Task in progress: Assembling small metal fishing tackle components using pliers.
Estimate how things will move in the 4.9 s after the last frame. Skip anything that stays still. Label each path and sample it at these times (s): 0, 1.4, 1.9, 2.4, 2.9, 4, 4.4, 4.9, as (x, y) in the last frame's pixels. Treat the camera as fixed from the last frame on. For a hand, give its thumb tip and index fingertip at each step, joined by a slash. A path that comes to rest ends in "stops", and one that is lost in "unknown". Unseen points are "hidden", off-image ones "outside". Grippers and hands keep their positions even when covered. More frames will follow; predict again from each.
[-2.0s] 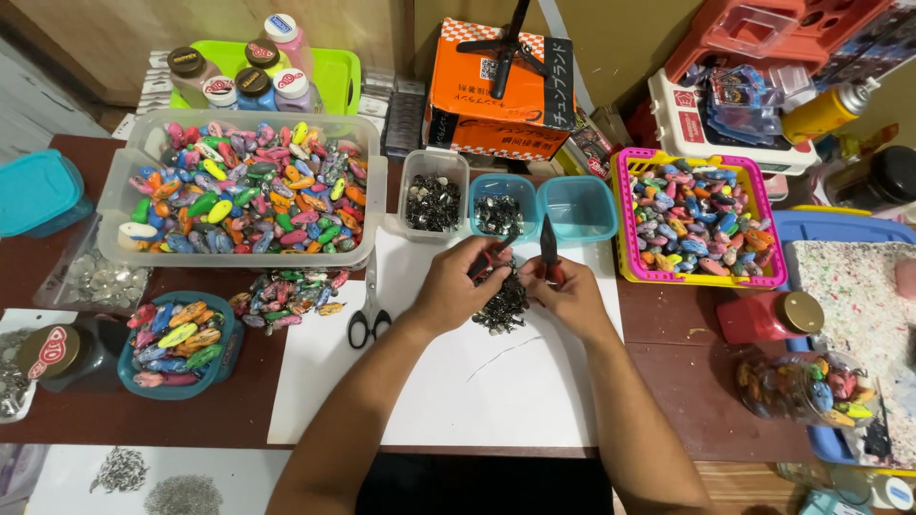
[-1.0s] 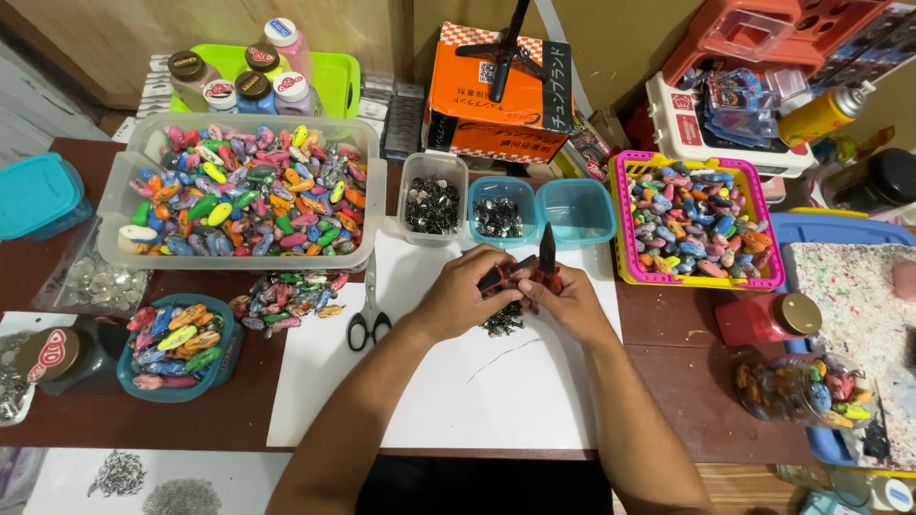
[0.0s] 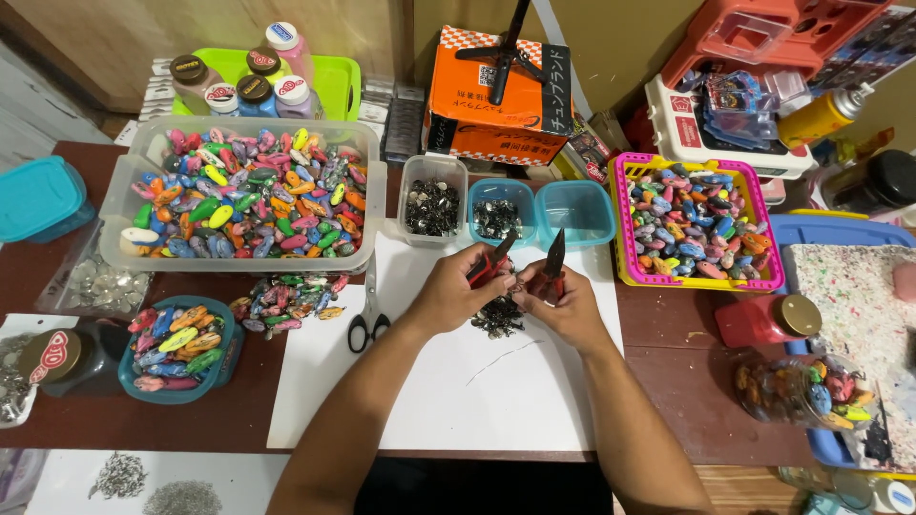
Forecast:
red-handled pliers with broad dark jaws: (554, 265) (551, 268) (546, 278) (556, 269) (554, 269) (566, 270) (569, 277) (566, 279)
left hand: (506, 282)/(508, 265) (502, 268)/(502, 255) (502, 271)/(503, 256) (512, 283)/(513, 266) (508, 279)/(502, 261) (510, 271)/(504, 265) (508, 275)/(506, 279) (507, 280)/(502, 284)
right hand: (516, 300)/(522, 279) (515, 290)/(520, 277) (514, 280)/(516, 281) (519, 286)/(522, 287) (512, 294)/(516, 285) (531, 278)/(531, 281) stops

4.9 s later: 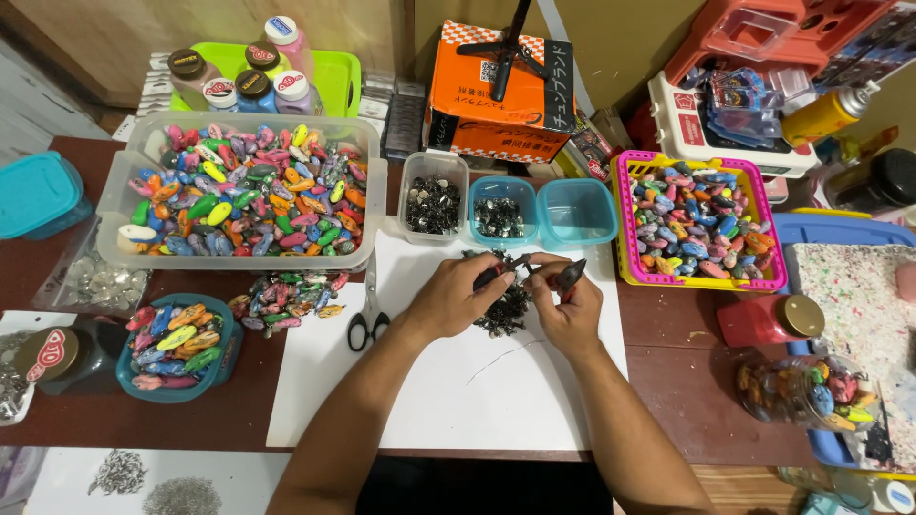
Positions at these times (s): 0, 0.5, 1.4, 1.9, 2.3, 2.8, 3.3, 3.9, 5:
red-handled pliers with broad dark jaws: (567, 278) (566, 278) (562, 279) (562, 280) (571, 284) (569, 289) (574, 294) stops

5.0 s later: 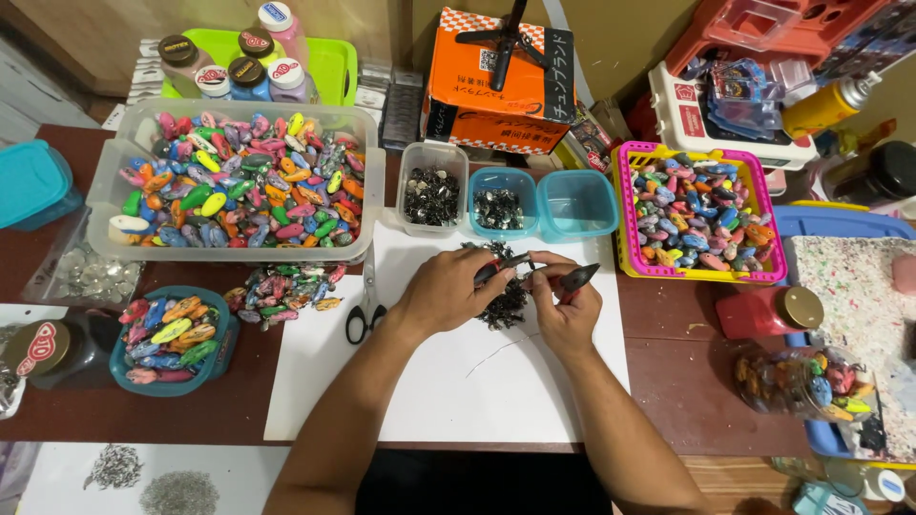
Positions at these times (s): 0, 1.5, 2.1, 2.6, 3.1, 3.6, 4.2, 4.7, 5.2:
red-handled needle-nose pliers: (497, 266) (496, 267) (496, 266) (495, 267) (495, 267) (495, 267) (484, 258) (468, 251) (464, 250)
red-handled pliers with broad dark jaws: (575, 280) (570, 283) (571, 283) (569, 282) (569, 281) (570, 281) (571, 264) (538, 252) (531, 265)
small metal tackle piece: (531, 263) (529, 264) (527, 264) (527, 264) (527, 264) (526, 264) (516, 254) (498, 241) (495, 238)
left hand: (509, 274)/(493, 276) (513, 271)/(484, 275) (512, 271)/(484, 275) (511, 268)/(481, 277) (512, 268)/(480, 277) (511, 269)/(480, 276) (501, 261)/(468, 271) (486, 251)/(458, 265) (481, 249)/(454, 264)
right hand: (538, 272)/(538, 276) (535, 273)/(535, 277) (535, 273)/(534, 276) (534, 274)/(534, 277) (534, 274)/(534, 277) (534, 273)/(534, 276) (532, 268)/(540, 261) (529, 273)/(521, 253) (525, 282)/(513, 249)

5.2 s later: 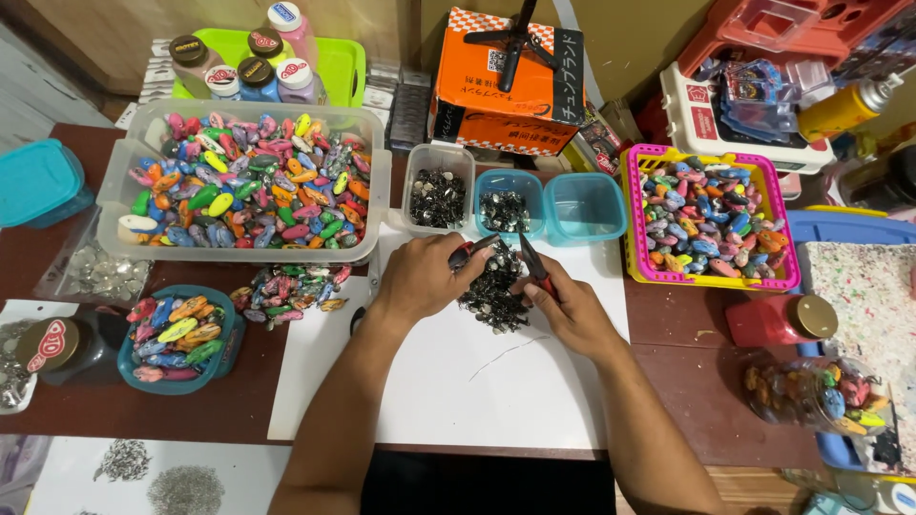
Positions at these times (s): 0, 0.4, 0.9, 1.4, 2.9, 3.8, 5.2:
red-handled pliers with broad dark jaws: (535, 267) (531, 265) (520, 275) (509, 292) (505, 287) (544, 272) (543, 278)
right hand: (529, 285)/(517, 252) (533, 294)/(531, 238) (519, 303)/(512, 246) (515, 319)/(501, 261) (509, 307)/(504, 255) (522, 289)/(522, 273) (524, 286)/(521, 281)

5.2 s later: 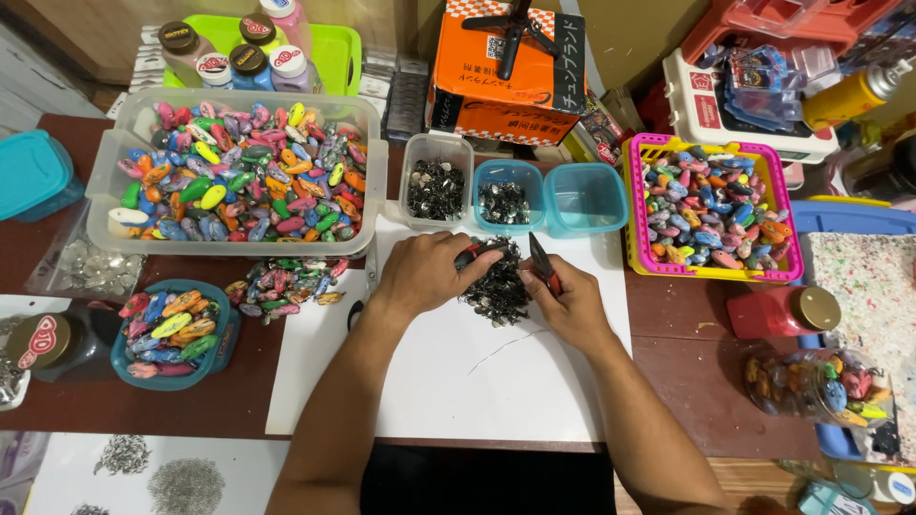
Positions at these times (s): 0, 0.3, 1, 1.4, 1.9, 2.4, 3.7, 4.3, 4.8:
red-handled needle-nose pliers: (472, 253) (470, 252) (463, 256) (463, 258) (462, 257) (464, 261) (483, 251) (485, 237) (491, 244)
red-handled pliers with broad dark jaws: (544, 266) (539, 267) (542, 277) (543, 279) (544, 278) (544, 282) (567, 269) (550, 261) (557, 266)
left hand: (496, 254)/(464, 263) (494, 254)/(462, 261) (485, 258)/(450, 263) (485, 260)/(452, 265) (484, 259)/(450, 265) (488, 263)/(452, 269) (511, 255)/(489, 257) (508, 246)/(504, 252) (513, 253)/(505, 257)
right hand: (524, 275)/(522, 270) (531, 278)/(520, 271) (550, 290)/(537, 267) (552, 292)/(539, 272) (555, 290)/(541, 268) (554, 294)/(539, 274) (541, 261)/(540, 263) (521, 259)/(521, 261) (516, 268)/(519, 269)

